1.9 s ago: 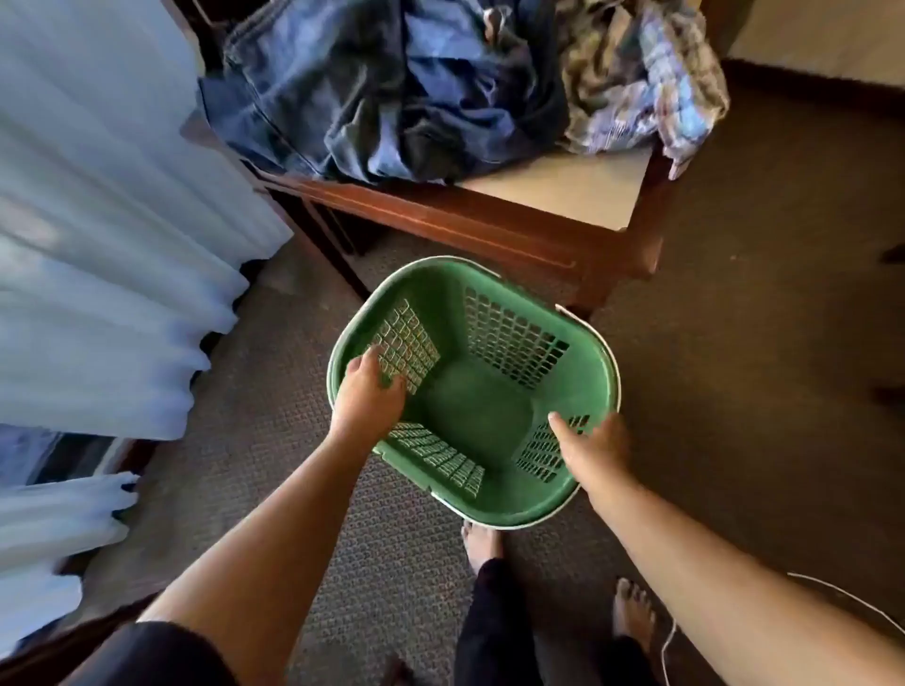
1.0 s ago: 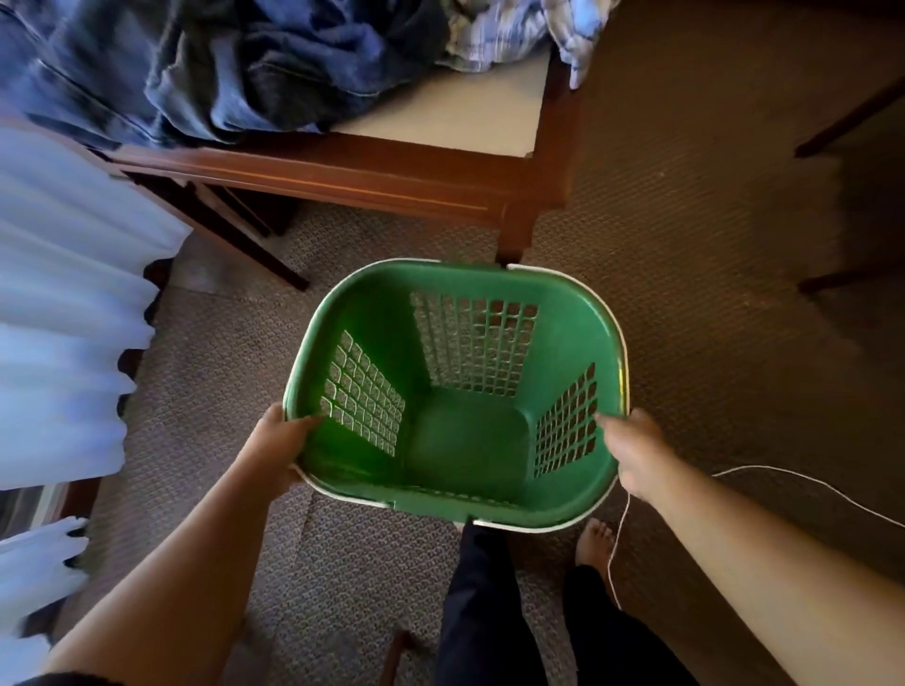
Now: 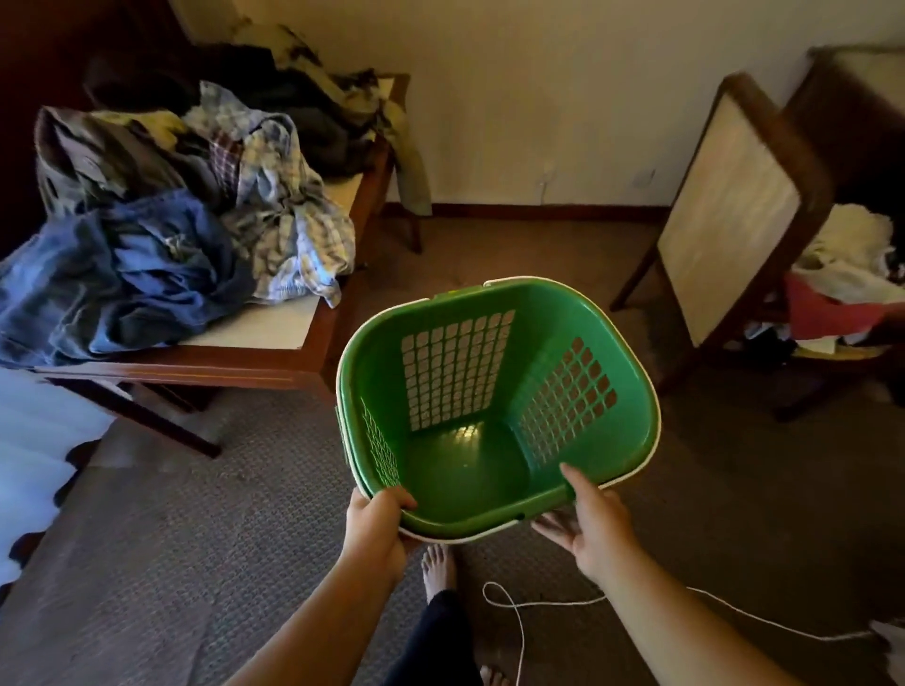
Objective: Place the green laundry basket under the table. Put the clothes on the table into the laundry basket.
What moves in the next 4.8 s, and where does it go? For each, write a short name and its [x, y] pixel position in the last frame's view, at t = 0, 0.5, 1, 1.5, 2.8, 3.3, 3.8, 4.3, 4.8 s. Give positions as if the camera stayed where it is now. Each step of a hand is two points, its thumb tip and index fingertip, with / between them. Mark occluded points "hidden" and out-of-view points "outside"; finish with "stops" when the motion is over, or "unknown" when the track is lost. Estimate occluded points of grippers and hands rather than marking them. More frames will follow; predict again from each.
green laundry basket: [492, 410] [503, 320] [479, 283] [456, 331] [415, 364] stops
left hand: [411, 517]/[397, 481] [440, 380]/[428, 363] [459, 328]/[446, 327] [491, 371]/[467, 372] [478, 358]/[440, 375] [455, 267]/[420, 260] [383, 139]/[344, 128] [342, 130]/[303, 127] [257, 133]/[213, 134]
right hand: [557, 472]/[566, 486] [539, 351]/[556, 356] [525, 283]/[530, 288] [509, 307]/[512, 314] [494, 318]/[497, 320] [465, 233]/[447, 238] [398, 122]/[375, 126] [345, 99]/[322, 106] [234, 87]/[209, 94]

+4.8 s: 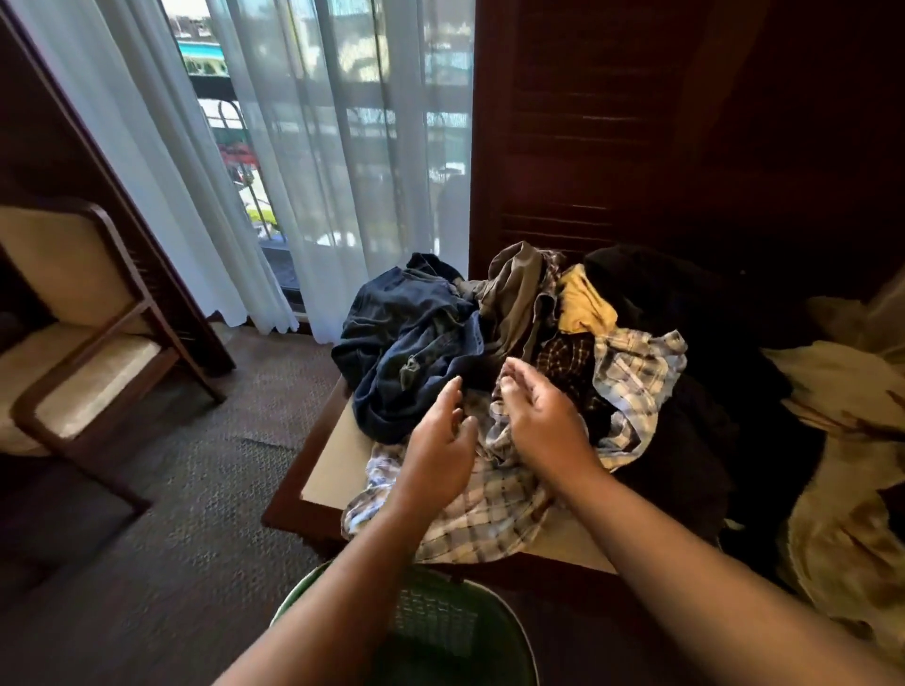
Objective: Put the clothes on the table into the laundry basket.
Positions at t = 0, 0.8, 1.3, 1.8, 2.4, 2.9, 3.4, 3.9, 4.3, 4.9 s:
blue jeans: [407, 344] [419, 323] [432, 365] [453, 382] [440, 389] [439, 376] [431, 377] [330, 405] outside outside
brown trousers: [515, 294] [515, 294] [515, 294] [515, 294] [515, 294] [494, 317] [498, 314] [423, 298] [379, 438] [391, 577]
left hand: [475, 420]/[457, 374] [432, 351]/[425, 344] [393, 324]/[391, 299] [433, 387]/[404, 385] [408, 396]/[376, 394] [407, 405]/[366, 403] [385, 413]/[362, 404] [284, 436]/[279, 422] outside/[196, 678] outside
right hand: [507, 380]/[508, 356] [502, 331]/[490, 316] [453, 365]/[449, 291] [456, 336]/[452, 354] [496, 371]/[472, 314] [499, 371]/[467, 325] [491, 325]/[478, 312] [433, 311]/[435, 289] [365, 557]/[360, 525] outside

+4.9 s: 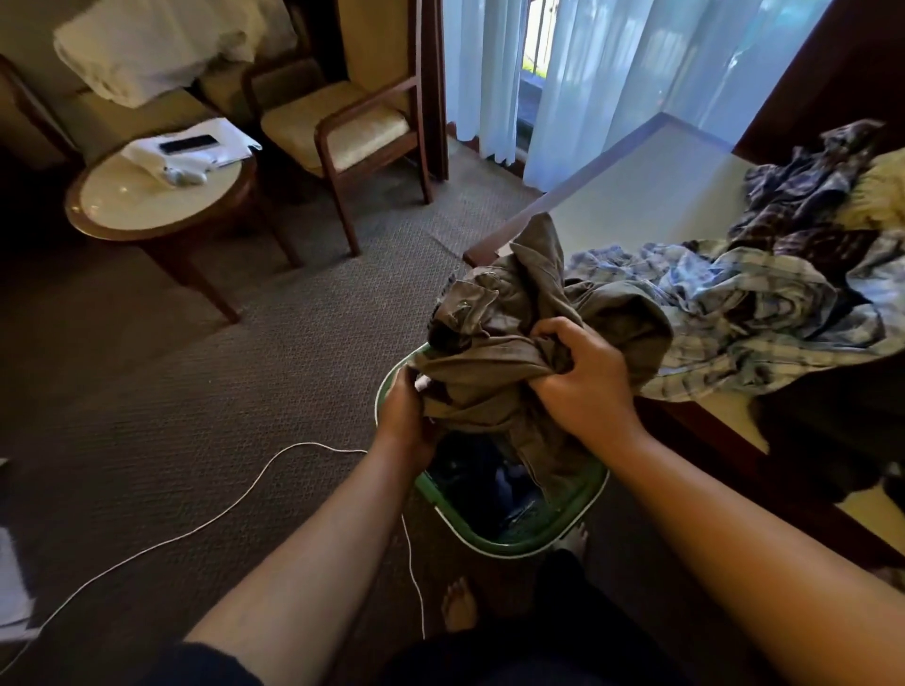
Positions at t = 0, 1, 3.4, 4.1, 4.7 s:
brown trousers: [530, 354] [504, 463] stops
light blue and cream plaid shirt: [735, 318] [735, 318] [783, 270] [717, 198] [681, 210]
purple and tan plaid shirt: [806, 184] [806, 184] [806, 184] [767, 205] [648, 224]
left hand: [426, 361]/[456, 363] [492, 369]/[498, 354] [748, 241]/[731, 252] [695, 195]/[675, 195] [659, 210]/[646, 218]
right hand: [523, 362]/[527, 335] [558, 380]/[575, 339] [808, 312]/[825, 293] [789, 176]/[838, 170] [707, 240]/[712, 172]

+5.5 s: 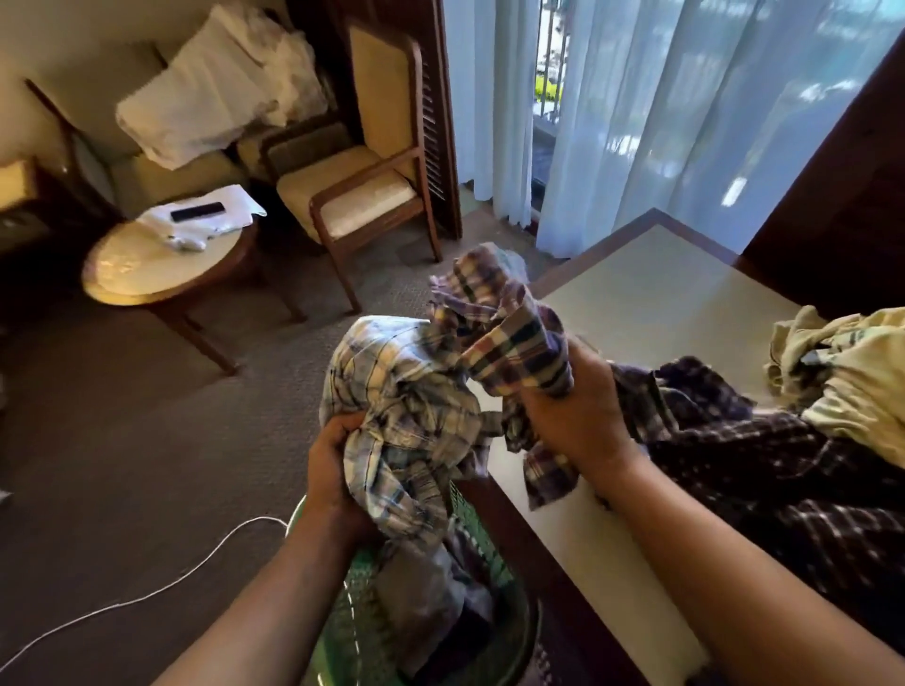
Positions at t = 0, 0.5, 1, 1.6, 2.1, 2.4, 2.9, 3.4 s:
light blue and cream plaid shirt: [400, 417] [267, 569] outside outside hidden hidden hidden hidden
purple and tan plaid shirt: [516, 354] [470, 520] [447, 572] [441, 549] [441, 615] stops
maroon checked shirt: [785, 488] [785, 488] [785, 488] [785, 488] [785, 488] [785, 488] [785, 488] [813, 527]
left hand: [380, 416]/[411, 414] [279, 524]/[325, 516] [289, 569]/[316, 556] [306, 584]/[324, 562] [335, 606]/[354, 575] [413, 602]/[439, 571] [740, 546]/[717, 473] [764, 571]/[756, 547]
right hand: [522, 366]/[526, 360] [342, 557]/[360, 584] [329, 599]/[338, 606] [351, 638]/[382, 585] [375, 650]/[412, 592] [418, 641]/[455, 579] [755, 631]/[797, 575] [896, 609]/outside

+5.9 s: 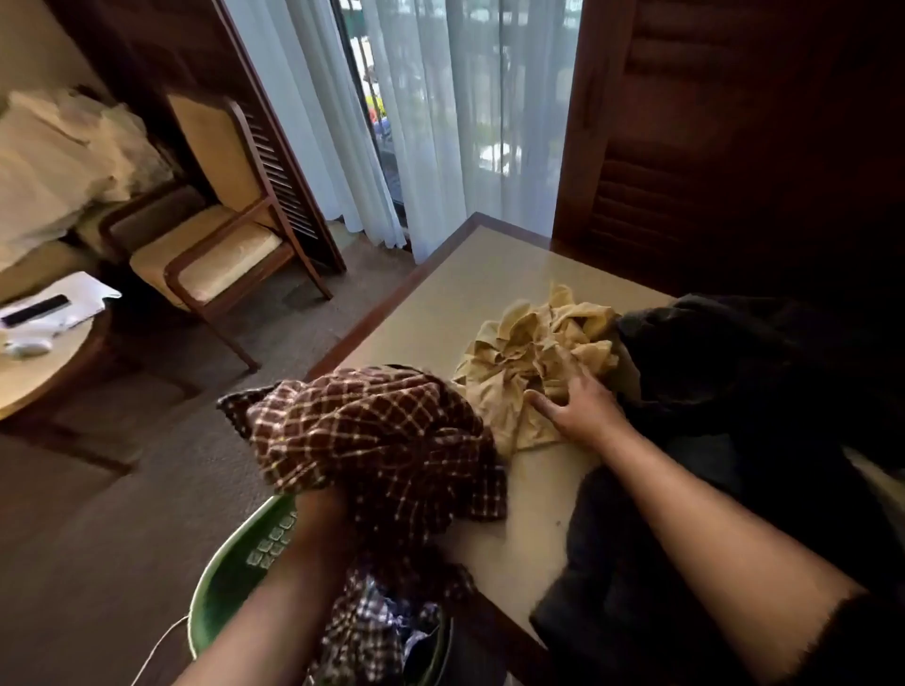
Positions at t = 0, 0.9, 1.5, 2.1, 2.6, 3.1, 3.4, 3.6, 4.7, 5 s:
maroon checked shirt: [382, 446] [347, 535] [331, 542] [362, 570] stops
yellow garment: [540, 361] [502, 421] [348, 614] [274, 658] [303, 684] [404, 638] stops
left hand: [355, 467]/[361, 473] [288, 566]/[292, 559] [196, 619]/[242, 618] outside/[199, 661] outside/[210, 680] [330, 604]/[293, 584] [366, 626]/[329, 588] [369, 616]/[335, 585] [329, 658]/[316, 609] [275, 643]/[271, 593]
right hand: [524, 395]/[561, 349] [454, 459]/[464, 441] [273, 647]/[291, 661] outside [245, 682]/[259, 638] [357, 586]/[323, 553] [396, 615]/[353, 574] [396, 599]/[355, 571] [351, 646]/[338, 598] [299, 682]/[294, 606]

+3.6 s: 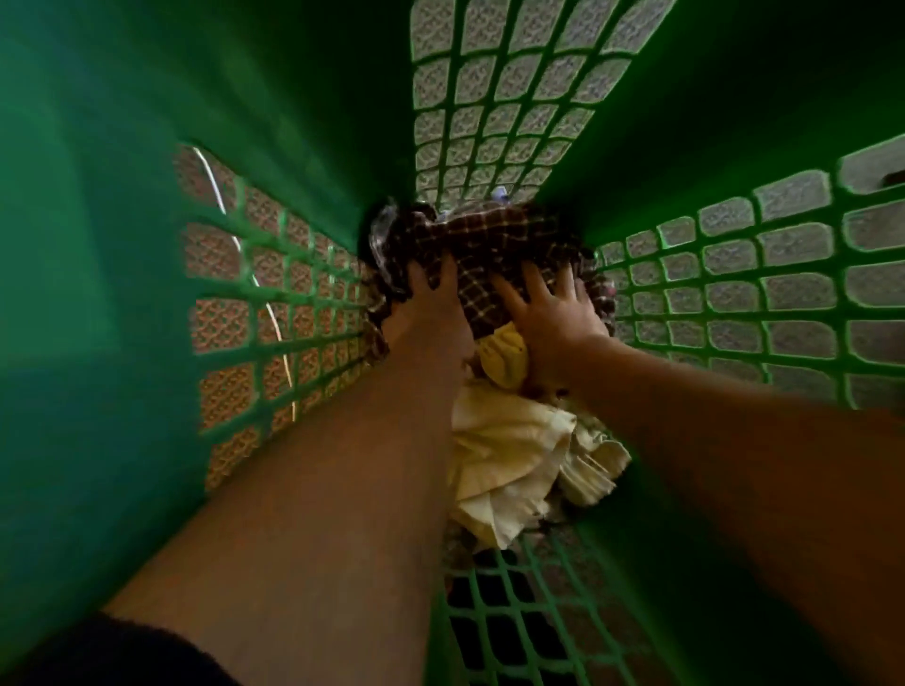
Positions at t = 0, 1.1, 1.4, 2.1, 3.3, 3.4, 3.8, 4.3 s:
left hand: [464, 349]/[445, 251] [540, 620]/[588, 381] unknown
right hand: [525, 371]/[499, 265] [643, 655]/[708, 435] unknown

